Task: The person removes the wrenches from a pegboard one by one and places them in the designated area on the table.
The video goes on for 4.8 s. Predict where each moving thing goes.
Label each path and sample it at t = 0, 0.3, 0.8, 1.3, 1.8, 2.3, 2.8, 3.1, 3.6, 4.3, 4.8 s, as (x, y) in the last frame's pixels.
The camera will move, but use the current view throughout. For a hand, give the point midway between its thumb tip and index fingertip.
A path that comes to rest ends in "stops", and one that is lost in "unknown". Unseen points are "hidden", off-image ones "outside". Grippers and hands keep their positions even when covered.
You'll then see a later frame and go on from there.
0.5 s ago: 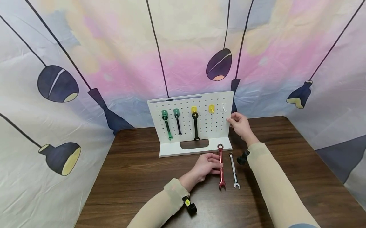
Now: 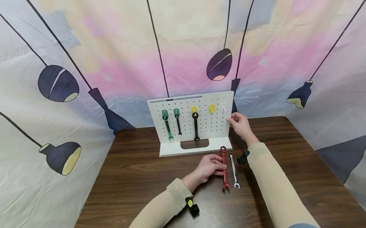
left hand: (221, 165) (223, 166) (225, 167) (225, 168) (225, 168) (224, 169) (224, 169) (224, 169) (224, 169) (215, 159) (203, 151)

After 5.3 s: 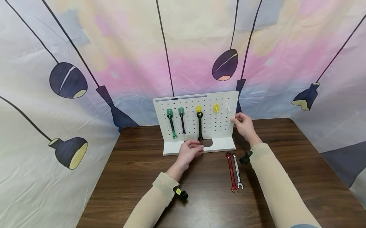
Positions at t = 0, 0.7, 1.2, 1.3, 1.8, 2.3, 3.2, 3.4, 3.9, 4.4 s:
left hand: (197, 145) (193, 137) (192, 132) (192, 131) (195, 126) (197, 125) (197, 125) stops

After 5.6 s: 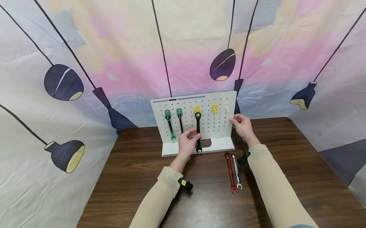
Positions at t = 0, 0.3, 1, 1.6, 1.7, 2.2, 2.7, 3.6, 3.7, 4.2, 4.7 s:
black wrench: (198, 132) (199, 132) (199, 134) (199, 134) (199, 134) (199, 134) (202, 136) (210, 152) (211, 155) (214, 161) (218, 166)
left hand: (196, 132) (196, 132) (196, 134) (196, 133) (196, 133) (197, 133) (199, 137) (207, 151) (208, 152) (212, 159) (216, 163)

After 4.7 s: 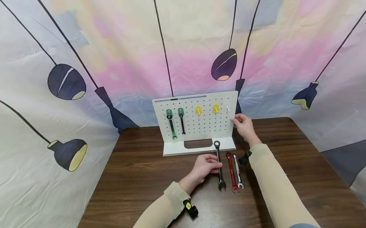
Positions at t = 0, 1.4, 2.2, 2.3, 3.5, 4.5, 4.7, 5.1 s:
black wrench: (220, 165) (223, 171) stops
left hand: (217, 163) (220, 169) (220, 171) (220, 171) (219, 171) (215, 169) (212, 166) (206, 158)

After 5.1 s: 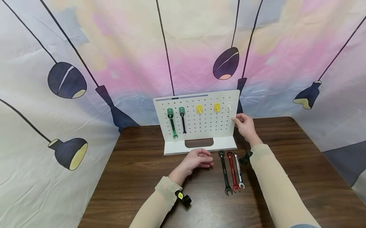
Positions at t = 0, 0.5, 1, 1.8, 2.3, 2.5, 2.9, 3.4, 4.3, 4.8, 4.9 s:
left hand: (207, 158) (197, 147) (186, 135) (179, 126) (179, 124) (179, 123) (181, 121) (180, 121) (180, 123) stops

